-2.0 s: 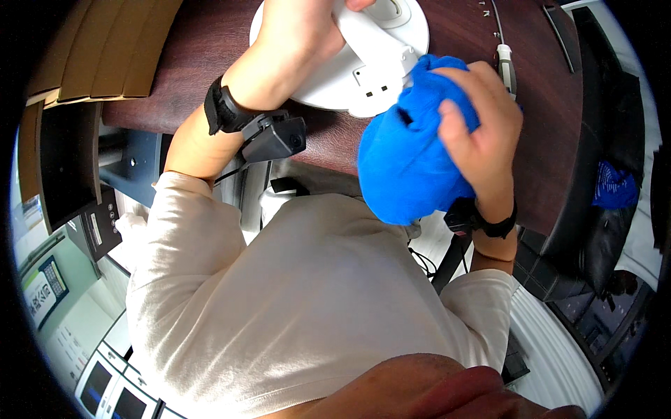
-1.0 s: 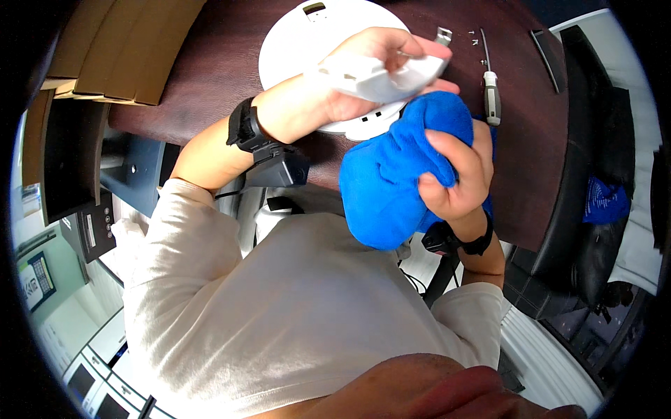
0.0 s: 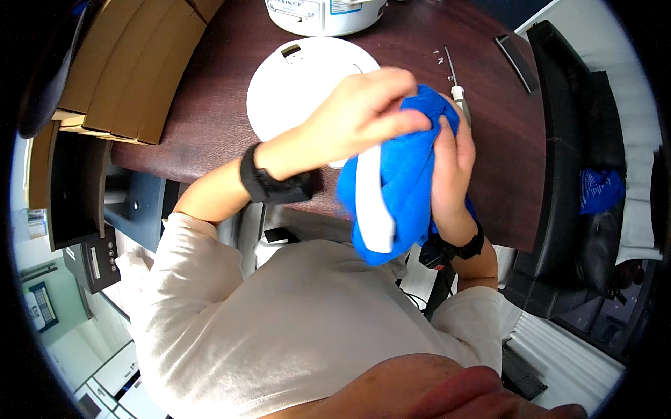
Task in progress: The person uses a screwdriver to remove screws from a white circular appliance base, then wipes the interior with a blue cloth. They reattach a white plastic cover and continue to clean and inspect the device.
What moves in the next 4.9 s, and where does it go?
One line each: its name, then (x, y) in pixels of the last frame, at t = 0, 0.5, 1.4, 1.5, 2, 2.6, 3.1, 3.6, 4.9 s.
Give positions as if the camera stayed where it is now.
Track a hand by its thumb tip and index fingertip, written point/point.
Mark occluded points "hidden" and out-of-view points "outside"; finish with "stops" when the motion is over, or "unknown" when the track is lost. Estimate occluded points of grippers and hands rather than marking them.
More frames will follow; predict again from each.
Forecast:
blue cloth: (407, 178) (428, 161) (431, 157) (419, 169) (405, 192) (388, 217) (378, 217) (408, 183) (384, 194)
white curved plastic handle: (370, 178) (361, 152) (332, 63) (336, 83) (360, 109) (363, 93) (336, 111) (356, 156) (336, 154)
left hand: (423, 121)/(404, 104) (358, 133)/(390, 133) (337, 50)/(335, 41) (329, 15)/(336, 42) (337, 3)/(413, 23) (363, 18)/(415, 53) (326, 10)/(402, 36) (370, 57)/(412, 95) (369, 17)/(408, 8)
right hand: (440, 118)/(430, 95) (475, 106)/(460, 97) (489, 109)/(490, 87) (439, 119)/(447, 90) (368, 110)/(377, 77) (360, 189)/(357, 166) (350, 152)/(354, 125) (422, 105)/(442, 78) (371, 120)/(371, 89)

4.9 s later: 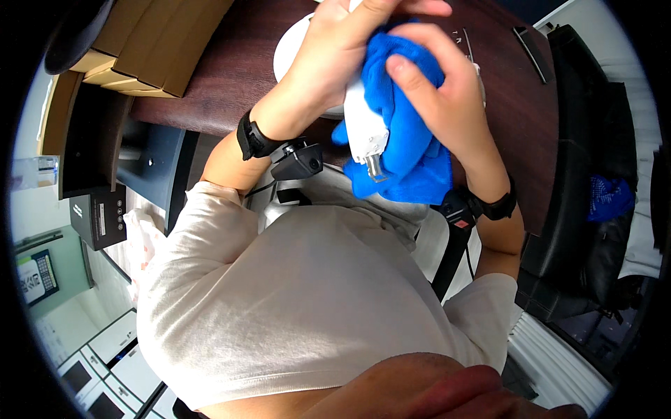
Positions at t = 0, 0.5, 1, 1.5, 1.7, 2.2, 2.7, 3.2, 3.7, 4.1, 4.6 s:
blue cloth: (401, 131) (398, 132) (379, 154) (372, 157) (399, 162) (408, 156) (404, 148) (382, 128) (450, 121) (446, 132) (462, 131)
white curved plastic handle: (359, 89) (353, 84) (349, 68) (348, 67) (326, 62) (316, 54) (329, 54) (363, 24) (347, 24) (421, 53) (429, 61)
left hand: outside outside outside outside outside outside outside outside outside (429, 90)/(447, 39) (412, 87)/(434, 42)
right hand: (391, 62)/(392, 39) (399, 65)/(400, 34) (376, 119)/(377, 92) (364, 134)/(366, 110) (409, 116)/(410, 101) (419, 86)/(420, 73) (412, 87)/(414, 76) (400, 75)/(433, 54) (501, 69)/(515, 56) (460, 94)/(483, 65) (485, 91)/(503, 53)

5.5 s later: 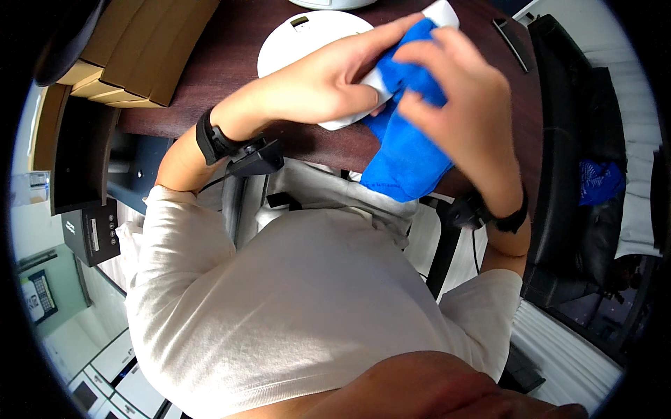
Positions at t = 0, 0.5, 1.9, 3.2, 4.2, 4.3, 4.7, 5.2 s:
blue cloth: (404, 136) (393, 155) (449, 97) (421, 113) (503, 153) (503, 155) (434, 170) (434, 170)
white curved plastic handle: (383, 73) (416, 52) (343, 38) (394, 45) (305, 48) (309, 47) (345, 24) (345, 4)
left hand: (363, 89)/(421, 28) (395, 2)/(431, 45) outside/(357, 36) (402, 69)/(397, 77) outside/(319, 4) outside/(323, 4) (362, 45)/(367, 33) outside
right hand: (410, 87)/(413, 59) (376, 122)/(379, 96) (496, 35)/(494, 19) (462, 55)/(472, 48) (521, 84)/(527, 78) (521, 84)/(529, 77) (418, 23)/outside (348, 41)/(367, 15)

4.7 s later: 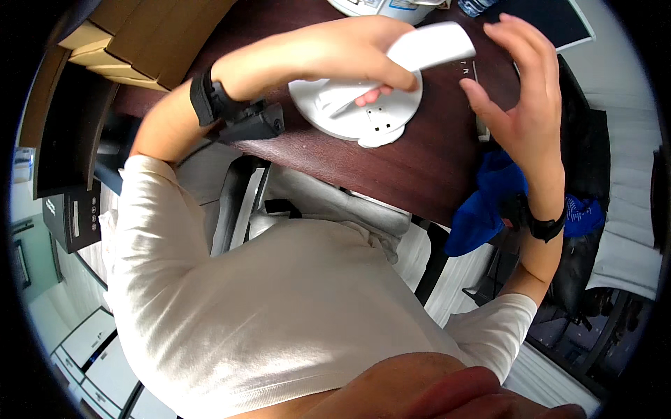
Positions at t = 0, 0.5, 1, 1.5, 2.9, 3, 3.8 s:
white curved plastic handle: (404, 54) (409, 33) (496, 86) (461, 93) (353, 119) (351, 119) (357, 116)
white round appliance lid: (356, 92) (356, 92) (360, 83) (370, 122) (368, 123) (366, 123) (375, 119)
left hand: (418, 83)/(420, 68) outside/(433, 14) (323, 59)/(305, 46) (365, 66)/(381, 48) (325, 157)/(340, 85) (323, 147)/(333, 81) (331, 149)/(339, 85)
right hand: (476, 77)/(491, 32) (399, 71)/(419, 46) (478, 58)/(484, 47) (457, 78)/(459, 67) (371, 110)/(385, 95) (372, 112)/(386, 97) (377, 103)/(385, 82)

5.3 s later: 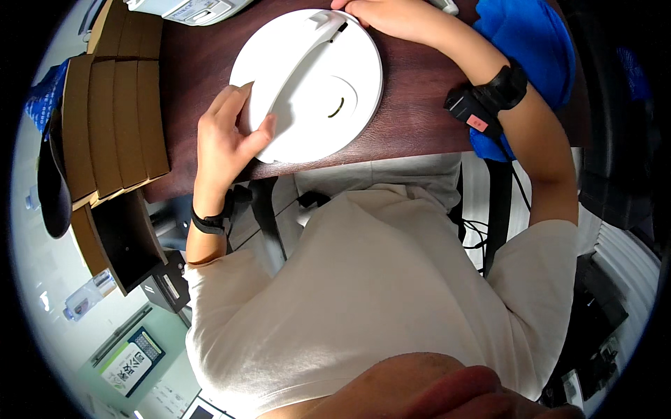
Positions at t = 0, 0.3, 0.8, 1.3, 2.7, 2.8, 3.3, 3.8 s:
white curved plastic handle: (285, 65) (283, 68) (280, 71) (274, 75) (271, 106) (266, 105) (202, 86) (198, 35)
white round appliance lid: (306, 86) (303, 92) (303, 93) (302, 97) (281, 115) (273, 120) (201, 111) (172, 53)
left hand: (268, 120)/(253, 91) (261, 124)/(248, 85) (262, 126)/(250, 75) (264, 120)/(254, 72) (249, 173)/(270, 152) (245, 171)/(264, 155) (186, 137)/(158, 122) (169, 58)/(124, 57)
right hand: (345, 3)/(341, 8) (347, 11)/(340, 17) (346, 13)/(339, 21) (334, 40)/(315, 16) (274, 119)/(285, 87) (270, 117)/(280, 86) (234, 105)/(244, 69) (220, 68)/(224, 35)

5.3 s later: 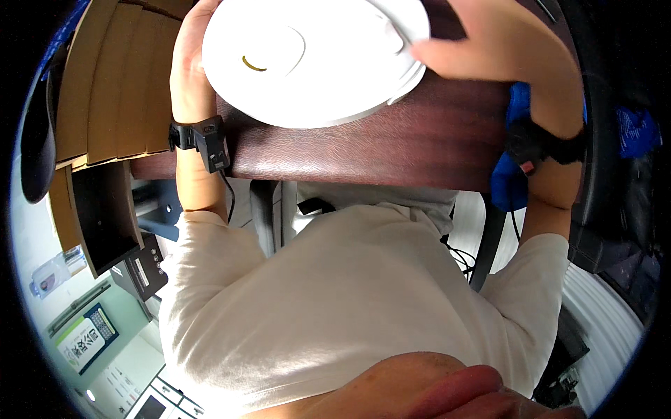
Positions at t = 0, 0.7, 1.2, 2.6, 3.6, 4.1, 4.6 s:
white curved plastic handle: (362, 21) outside outside hidden hidden hidden hidden
white round appliance lid: (315, 52) outside outside outside outside outside (364, 74)
left hand: outside outside outside/(276, 15) (242, 5)/outside (232, 3)/outside (226, 17)/outside (252, 80)/(302, 83)

